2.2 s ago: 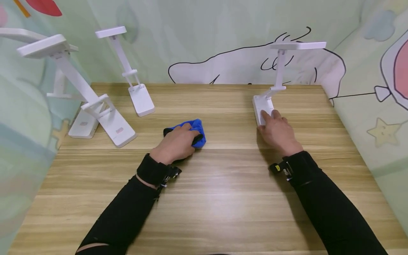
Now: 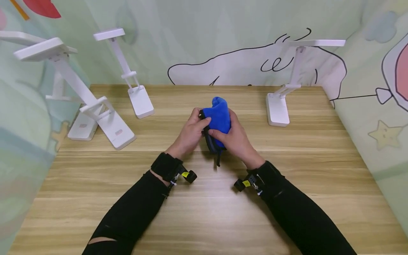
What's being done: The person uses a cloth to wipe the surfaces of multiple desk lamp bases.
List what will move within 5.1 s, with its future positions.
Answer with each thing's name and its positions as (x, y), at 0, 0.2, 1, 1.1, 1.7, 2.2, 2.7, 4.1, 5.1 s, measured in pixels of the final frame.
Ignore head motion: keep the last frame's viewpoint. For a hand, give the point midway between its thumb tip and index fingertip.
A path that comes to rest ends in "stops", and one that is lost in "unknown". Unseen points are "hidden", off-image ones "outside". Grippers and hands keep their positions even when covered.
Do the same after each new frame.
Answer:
white folding desk lamp: (127, 70) (127, 70) (127, 70) (127, 70) (126, 69) (127, 70) (134, 73) (203, 96) (218, 105)
blue and black cloth: (217, 124) (219, 123) (225, 124) (225, 124) (227, 126) (228, 125) (229, 124) (244, 119) (218, 131)
left hand: (214, 114) (213, 116) (170, 97) (163, 95) (154, 101) (156, 108) (162, 110) (213, 138) (213, 129)
right hand: (221, 118) (223, 117) (230, 117) (231, 117) (232, 118) (233, 118) (235, 117) (250, 111) (221, 133)

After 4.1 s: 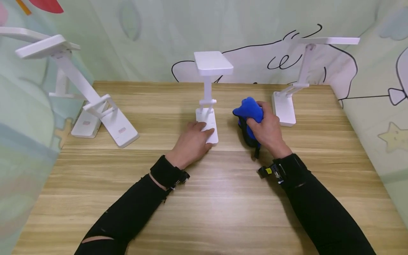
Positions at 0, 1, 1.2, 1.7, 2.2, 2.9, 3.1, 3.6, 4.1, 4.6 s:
white folding desk lamp: (208, 95) (223, 104) stops
blue and black cloth: (249, 118) (222, 131) (221, 131) (225, 128) (229, 128) (241, 116) (237, 119) (238, 127) (236, 138) (222, 137)
left hand: (217, 138) (217, 128) stops
right hand: (256, 110) (226, 132) (219, 135) (226, 132) (229, 133) (234, 114) (226, 114) (231, 116) (234, 130) (223, 138)

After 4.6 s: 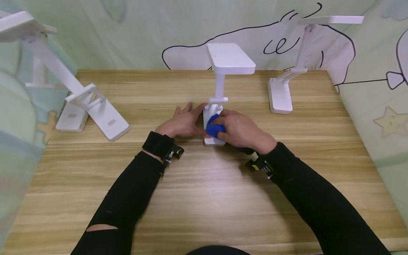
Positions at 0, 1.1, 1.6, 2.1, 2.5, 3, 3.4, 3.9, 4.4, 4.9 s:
blue and black cloth: (218, 128) (220, 119) (229, 140) (219, 138) (215, 132) (223, 117) (227, 136) (227, 108) (236, 135) (211, 154)
right hand: (219, 129) (222, 122) (227, 137) (223, 140) (221, 138) (227, 122) (230, 136) (233, 110) (238, 140) (219, 155)

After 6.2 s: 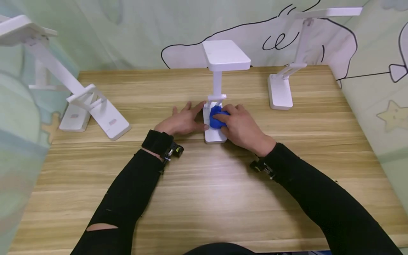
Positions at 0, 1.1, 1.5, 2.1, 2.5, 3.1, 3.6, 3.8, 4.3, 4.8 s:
blue and black cloth: (219, 118) (226, 148) (237, 131) (213, 130) (185, 116) (205, 99) (204, 100) (197, 102) (198, 107) (206, 117)
left hand: (212, 114) (212, 113) (212, 111) (222, 121) (192, 111) (210, 97) (208, 101) (202, 105) (203, 108) (211, 119)
right hand: (223, 124) (227, 147) (238, 118) (223, 119) (227, 117) (222, 119) (221, 129) stops

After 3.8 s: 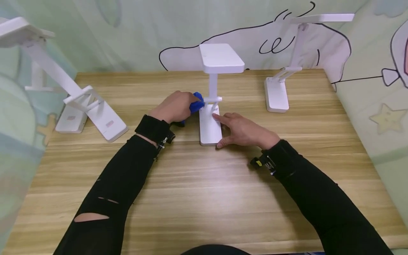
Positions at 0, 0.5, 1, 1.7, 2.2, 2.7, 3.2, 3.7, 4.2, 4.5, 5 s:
blue and black cloth: (195, 104) (196, 109) (204, 119) (189, 138) (196, 121) (207, 139) (202, 142) (197, 114) (196, 137) (180, 125) (182, 124)
left hand: (199, 107) (200, 110) (208, 121) (195, 135) (201, 112) (216, 144) (206, 149) (202, 114) (200, 139) (186, 124) (188, 122)

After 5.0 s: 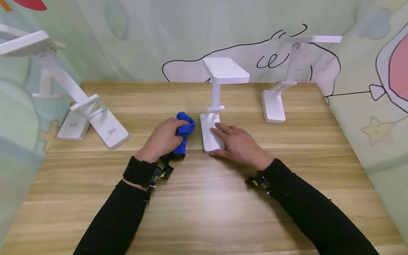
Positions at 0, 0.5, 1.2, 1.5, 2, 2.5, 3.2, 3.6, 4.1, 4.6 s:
white folding desk lamp: (215, 102) (225, 93) (241, 81) (246, 77) stops
blue and black cloth: (183, 132) (184, 132) (184, 132) (184, 131) (183, 132) (183, 132) (183, 132) (182, 132) (209, 126) (218, 127)
left hand: (189, 130) (190, 129) (190, 130) (190, 130) (189, 129) (189, 129) (189, 129) (189, 122) (209, 116) (214, 123)
right hand: (215, 141) (224, 132) (237, 120) (241, 116) unknown

